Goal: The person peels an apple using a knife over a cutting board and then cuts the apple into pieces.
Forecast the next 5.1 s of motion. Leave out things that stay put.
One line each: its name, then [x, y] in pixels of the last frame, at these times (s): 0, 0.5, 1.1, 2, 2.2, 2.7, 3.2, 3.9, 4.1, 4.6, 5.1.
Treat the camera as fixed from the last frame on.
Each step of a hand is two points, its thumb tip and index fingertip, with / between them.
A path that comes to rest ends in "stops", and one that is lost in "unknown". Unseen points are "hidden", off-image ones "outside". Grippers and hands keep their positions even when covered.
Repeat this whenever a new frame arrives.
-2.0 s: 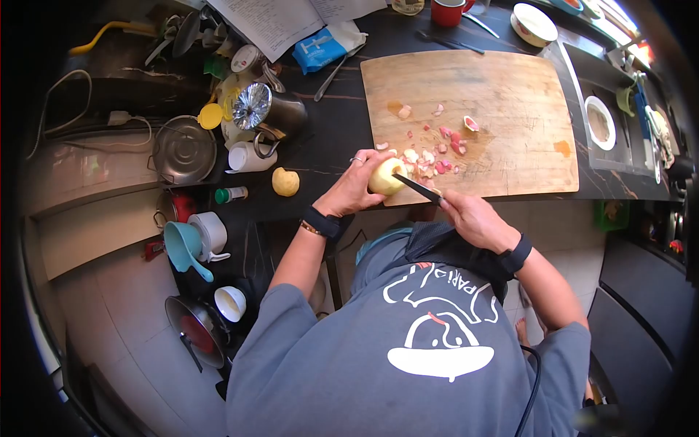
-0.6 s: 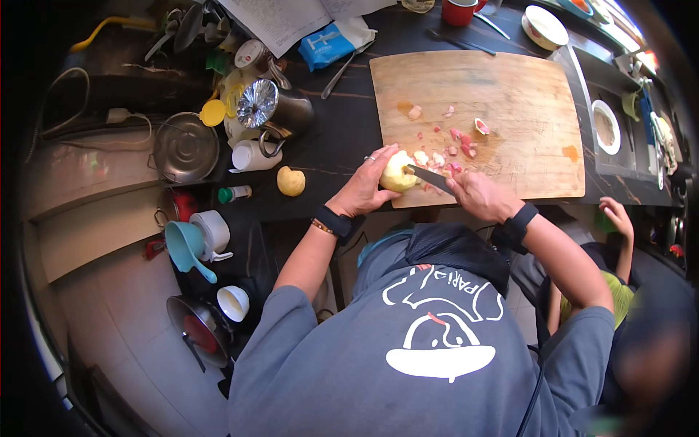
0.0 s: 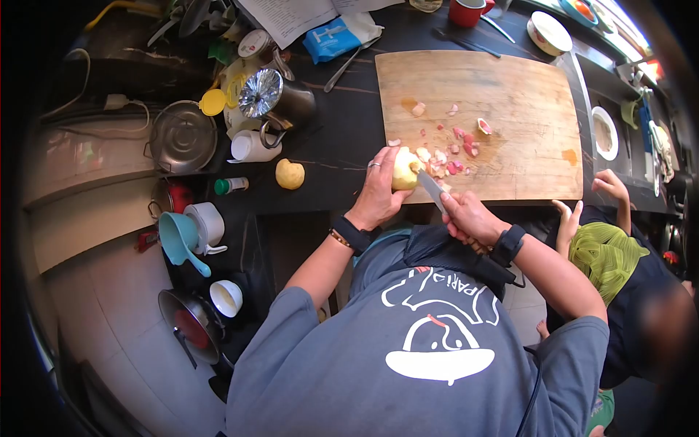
knife with wooden handle: [439, 199] [438, 203] [418, 210] [413, 168] [411, 176] [422, 182] [419, 182] [414, 184] [412, 184] [409, 178] [432, 159]
peeled apple: [405, 169] [405, 173] [409, 172] [398, 159] [393, 162] [396, 164] [394, 163] [395, 163] [393, 163] [395, 165] [390, 136]
cut-off half of peeled apple: hidden hidden hidden hidden hidden hidden hidden [412, 158] [432, 139] stops
left hand: [410, 189]/[400, 147] [412, 189]/[395, 151] [411, 188]/[392, 154] [410, 178]/[379, 140] [409, 182]/[378, 144] [408, 184]/[377, 146] [399, 174]/[380, 160] [402, 173]/[381, 158] [402, 171]/[382, 159] [402, 170]/[379, 159] [390, 134]/[380, 128]
right hand: [441, 193]/[447, 219] [438, 197]/[442, 224] [417, 191]/[415, 198] [425, 185]/[422, 172] [421, 194]/[420, 187] [429, 201]/[430, 180] [422, 202]/[433, 197] [408, 189]/[420, 191] [407, 190]/[420, 191] [408, 189]/[420, 190] [426, 177]/[433, 179]

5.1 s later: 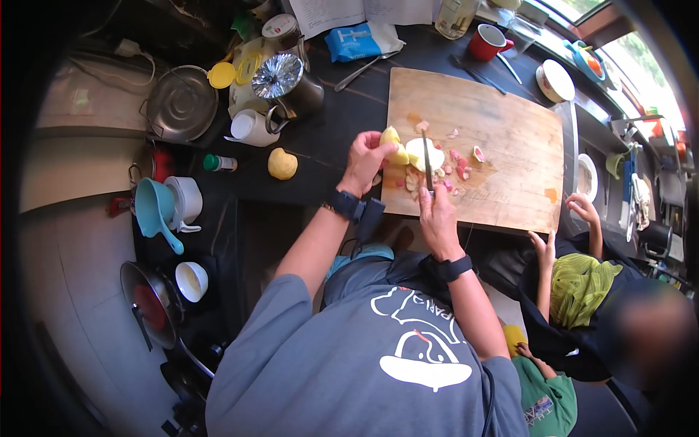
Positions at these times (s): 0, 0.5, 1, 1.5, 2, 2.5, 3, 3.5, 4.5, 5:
knife with wooden handle: [428, 175] [438, 174] [428, 172] [387, 202] [367, 216] [348, 206] [351, 190] [359, 185] [341, 178] [355, 162]
peeled apple: [393, 145] [416, 126] [409, 127] [409, 127] [409, 127] [409, 127] [409, 127] [409, 127] [409, 127] hidden
left hand: [395, 144]/[384, 136] [426, 127]/[398, 116] [384, 130]/[378, 128] [329, 244]/[333, 240] [340, 242]/[340, 232] [339, 210]/[320, 197] [344, 189]/[343, 178] [352, 179]/[350, 171] [328, 167]/[327, 163] [338, 157]/[340, 150]
right hand: [420, 190]/[425, 194] [432, 192]/[439, 185] [424, 195]/[434, 185] [385, 229]/[395, 216] [361, 249]/[377, 231] [348, 237]/[362, 217] [351, 221]/[365, 199] [358, 215]/[373, 195] [341, 206]/[356, 188] [349, 188]/[366, 176]

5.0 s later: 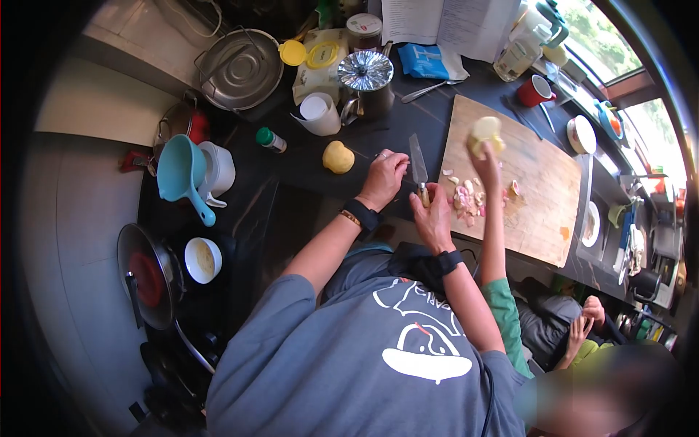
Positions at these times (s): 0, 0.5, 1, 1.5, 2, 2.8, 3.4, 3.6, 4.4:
knife with wooden handle: [419, 172] [432, 152] [437, 122] [419, 124] [408, 124] stops
yellowed peeled apple half: [337, 157] [337, 157] [337, 157] [337, 157] [337, 157] [344, 158] [426, 200] [453, 205] [505, 197]
left hand: [403, 163]/[407, 157] [394, 169]/[394, 160] [342, 214]/[344, 210] [335, 274]/[334, 272] [348, 272]/[346, 269] [356, 167]/[332, 152] [441, 218]/[424, 180] [458, 221]/[449, 177] [510, 198]/[503, 187]
right hand: [411, 195]/[426, 187] [420, 169]/[436, 164] [437, 126]/[433, 128] [411, 126]/[426, 129] [414, 132]/[418, 136] [402, 157]/[399, 157] [424, 203]/[420, 190] [452, 209]/[448, 193] [512, 191]/[500, 184]

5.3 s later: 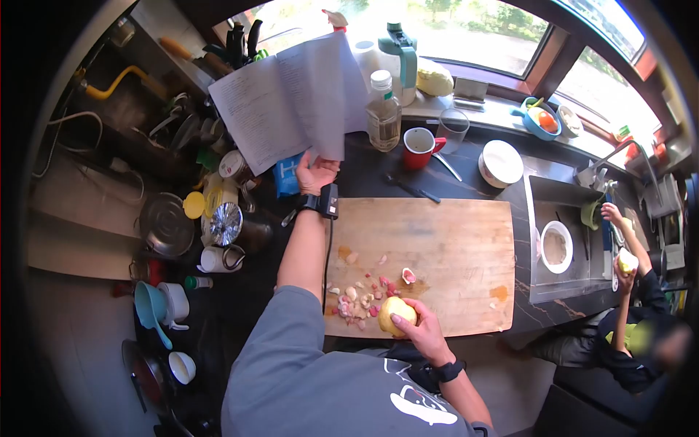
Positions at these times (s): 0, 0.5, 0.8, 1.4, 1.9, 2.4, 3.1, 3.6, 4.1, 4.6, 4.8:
knife with wooden handle: [291, 216] [291, 216] [291, 216] [291, 216] [291, 216] [291, 216] [299, 236] [317, 224] [385, 338] [399, 338] [402, 334]
yellowed peeled apple half: [396, 316] [377, 316] [367, 317] [356, 351] [374, 341] [408, 326] [284, 365] [266, 360] [323, 328] [343, 329] [343, 332]
open white paper booklet: [295, 98] [298, 113] stops
left hand: [305, 151]/[322, 149] [283, 205]/[290, 201] [359, 327]/[363, 311] [349, 358]/[352, 347] [368, 346]/[369, 340] [410, 334]/[397, 318] [247, 369]/[282, 350] [232, 364]/[265, 350] [289, 330]/[320, 318] [308, 331]/[336, 312] [310, 332]/[340, 315]
right hand: [392, 316]/[396, 303] [370, 320]/[373, 304] [358, 336]/[363, 305] [348, 371]/[356, 338] [369, 363]/[372, 329] [408, 342]/[410, 312] [284, 280]/[278, 258] [283, 255]/[297, 246] [384, 365]/[381, 352] [412, 366]/[404, 350] [413, 364]/[405, 348]

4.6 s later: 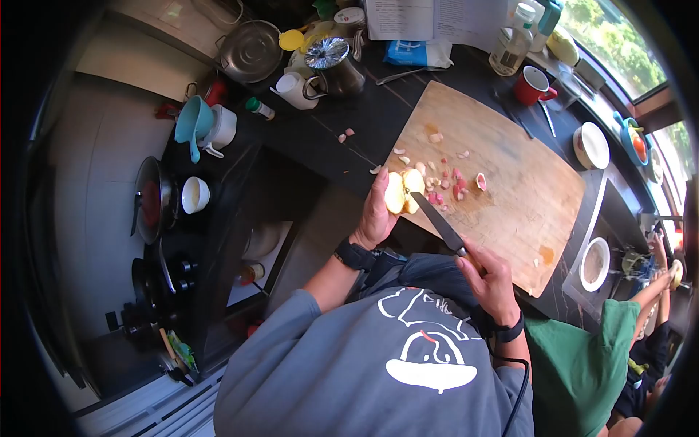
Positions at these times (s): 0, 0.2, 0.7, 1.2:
knife with wooden handle: [449, 236] [453, 232] [459, 235] [440, 220]
yellowed peeled apple half: [404, 191] [403, 194] [405, 200] [397, 178]
left hand: [374, 169]/[408, 167] [375, 170]/[412, 171] [379, 176]/[414, 176] [368, 158]/[403, 153]
right hand: [460, 262]/[462, 238] [464, 259]/[466, 234] [473, 259]/[473, 236] [451, 244]/[452, 233]

